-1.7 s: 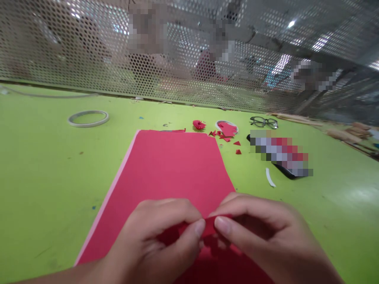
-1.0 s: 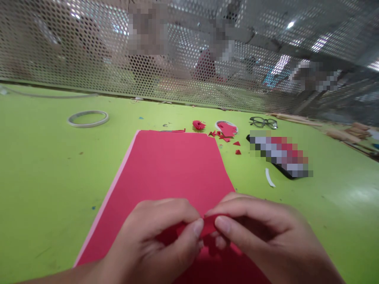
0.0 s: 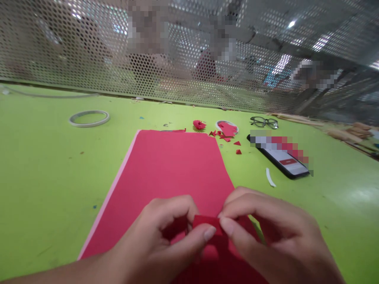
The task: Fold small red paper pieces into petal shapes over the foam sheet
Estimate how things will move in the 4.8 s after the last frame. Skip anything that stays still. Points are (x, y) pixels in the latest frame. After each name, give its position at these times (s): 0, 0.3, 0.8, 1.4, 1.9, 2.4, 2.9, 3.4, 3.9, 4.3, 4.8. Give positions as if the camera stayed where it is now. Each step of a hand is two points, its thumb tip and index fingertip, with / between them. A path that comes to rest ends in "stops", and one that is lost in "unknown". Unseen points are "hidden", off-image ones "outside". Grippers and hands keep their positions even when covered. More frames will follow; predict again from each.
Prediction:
small red paper piece: (208, 222) (213, 226) (210, 229) (206, 222) (209, 222) (210, 218) (212, 221) (218, 228) (216, 219) (210, 220) (211, 218)
left hand: (208, 221)/(193, 248) (208, 220)/(185, 263) (216, 227)/(195, 266) (204, 219)/(194, 241) (204, 216)/(186, 243) (212, 222)/(209, 254) (215, 228)/(195, 260) (209, 263)/outside (214, 231)/(222, 247) (209, 227)/(206, 249) (210, 217)/(215, 234)
right hand: (225, 215)/(225, 241) (225, 221)/(225, 247) (219, 223)/(219, 251) (211, 226)/(218, 240) (210, 227)/(217, 237) (211, 224)/(220, 231) (213, 225)/(226, 232) (212, 215)/(228, 218) (210, 219)/(224, 223) (215, 220)/(214, 227) (211, 213)/(213, 226)

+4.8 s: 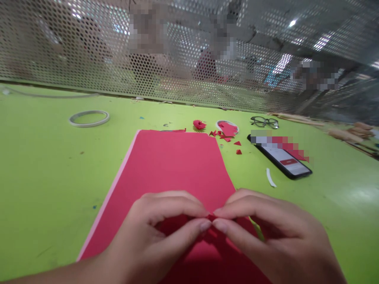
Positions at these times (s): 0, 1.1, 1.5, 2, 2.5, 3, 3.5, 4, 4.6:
small red paper piece: (211, 219) (211, 222) (211, 219) (211, 219) (211, 221) (208, 228) (211, 218) (211, 220) (211, 221)
left hand: (210, 218)/(216, 235) (205, 218)/(207, 238) (202, 216)/(205, 234) (204, 213)/(205, 231) (206, 218)/(207, 237) (201, 229)/(200, 252) (205, 221)/(200, 244) (206, 223)/(192, 250) (207, 221)/(199, 253)
right hand: (211, 213)/(213, 227) (218, 219)/(217, 228) (215, 217)/(213, 223) (213, 216)/(213, 224) (215, 217)/(214, 230) (208, 216)/(209, 226) (215, 208)/(217, 218) (217, 211)/(223, 219) (215, 213)/(217, 218)

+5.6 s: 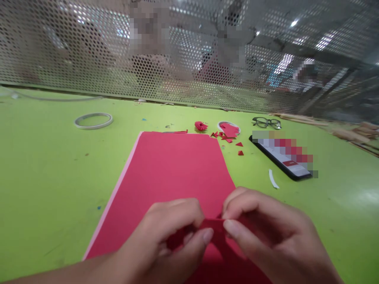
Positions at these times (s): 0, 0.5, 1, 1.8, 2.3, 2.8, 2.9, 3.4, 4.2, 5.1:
small red paper piece: (214, 226) (213, 227) (212, 222) (216, 227) (213, 215) (217, 216) (209, 211) (206, 210) (205, 205) (204, 211)
left hand: (206, 228)/(195, 256) (205, 222)/(187, 263) (210, 224)/(209, 263) (207, 227)/(194, 271) (208, 219)/(192, 261) (210, 224)/(208, 253) (213, 225)/(206, 251) (207, 208)/(205, 233) (210, 213)/(212, 241) (213, 223)/(208, 237)
right hand: (224, 221)/(229, 233) (223, 222)/(227, 235) (212, 234)/(221, 226) (218, 234)/(222, 237) (226, 215)/(212, 211) (226, 219)/(214, 228) (228, 220)/(208, 223) (227, 215)/(213, 229) (215, 207)/(215, 214) (214, 223)/(222, 223)

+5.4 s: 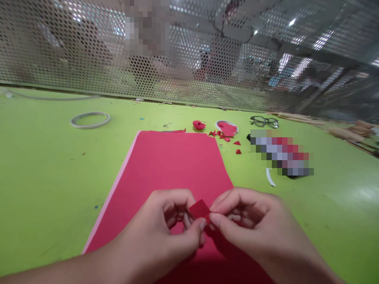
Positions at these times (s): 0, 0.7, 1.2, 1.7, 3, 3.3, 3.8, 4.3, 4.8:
small red paper piece: (200, 211) (211, 211) (208, 223) (211, 225) (208, 230) (209, 231) (210, 241) (207, 215) (208, 215)
left hand: (210, 226)/(201, 232) (210, 218)/(195, 233) (206, 224)/(197, 244) (204, 233)/(192, 254) (202, 234)/(194, 259) (204, 229)/(199, 258) (218, 219)/(206, 247) (197, 210)/(200, 235) (207, 224)/(205, 237)
right hand: (210, 221)/(216, 222) (207, 230)/(217, 206) (218, 215)/(211, 232) (216, 223)/(210, 238) (215, 224)/(213, 244) (216, 221)/(210, 239) (214, 216)/(213, 234) (214, 225)/(203, 206) (215, 215)/(210, 221)

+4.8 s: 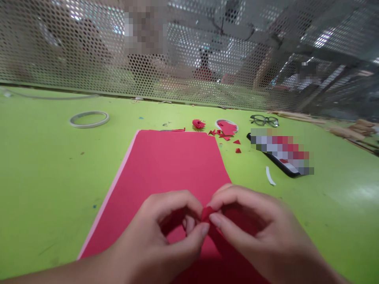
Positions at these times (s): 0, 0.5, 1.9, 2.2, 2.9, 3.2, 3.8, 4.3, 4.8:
small red paper piece: (207, 215) (209, 207) (204, 217) (203, 218) (205, 211) (203, 211) (205, 211) (207, 214) (207, 215)
left hand: (206, 223)/(204, 237) (212, 217)/(205, 225) (214, 223)/(204, 239) (216, 231)/(204, 242) (213, 227)/(206, 238) (214, 231)/(199, 236) (209, 216)/(202, 234) (221, 238)/(205, 238) (213, 222)/(210, 231)
right hand: (213, 214)/(209, 220) (205, 219)/(209, 217) (205, 212)/(210, 225) (204, 213)/(210, 228) (203, 215)/(215, 225) (203, 212)/(213, 226) (209, 225)/(218, 239) (210, 224)/(223, 244) (219, 223)/(226, 246)

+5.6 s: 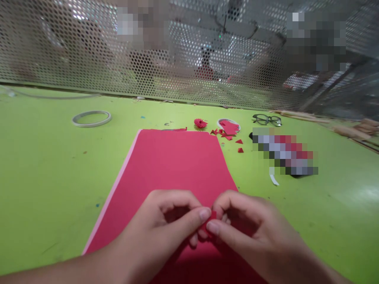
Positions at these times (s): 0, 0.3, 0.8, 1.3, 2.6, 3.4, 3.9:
small red paper piece: (210, 219) (212, 224) (210, 225) (208, 228) (206, 217) (210, 228) (210, 204)
left hand: (215, 214)/(211, 237) (213, 217)/(211, 242) (213, 224)/(211, 243) (211, 228)/(201, 246) (212, 223)/(204, 233) (213, 217)/(209, 238) (207, 214)/(199, 230)
right hand: (203, 223)/(213, 234) (208, 224)/(215, 237) (211, 229)/(218, 244) (214, 213)/(230, 245) (213, 218)/(218, 227) (211, 212)/(218, 229) (212, 208)/(213, 206)

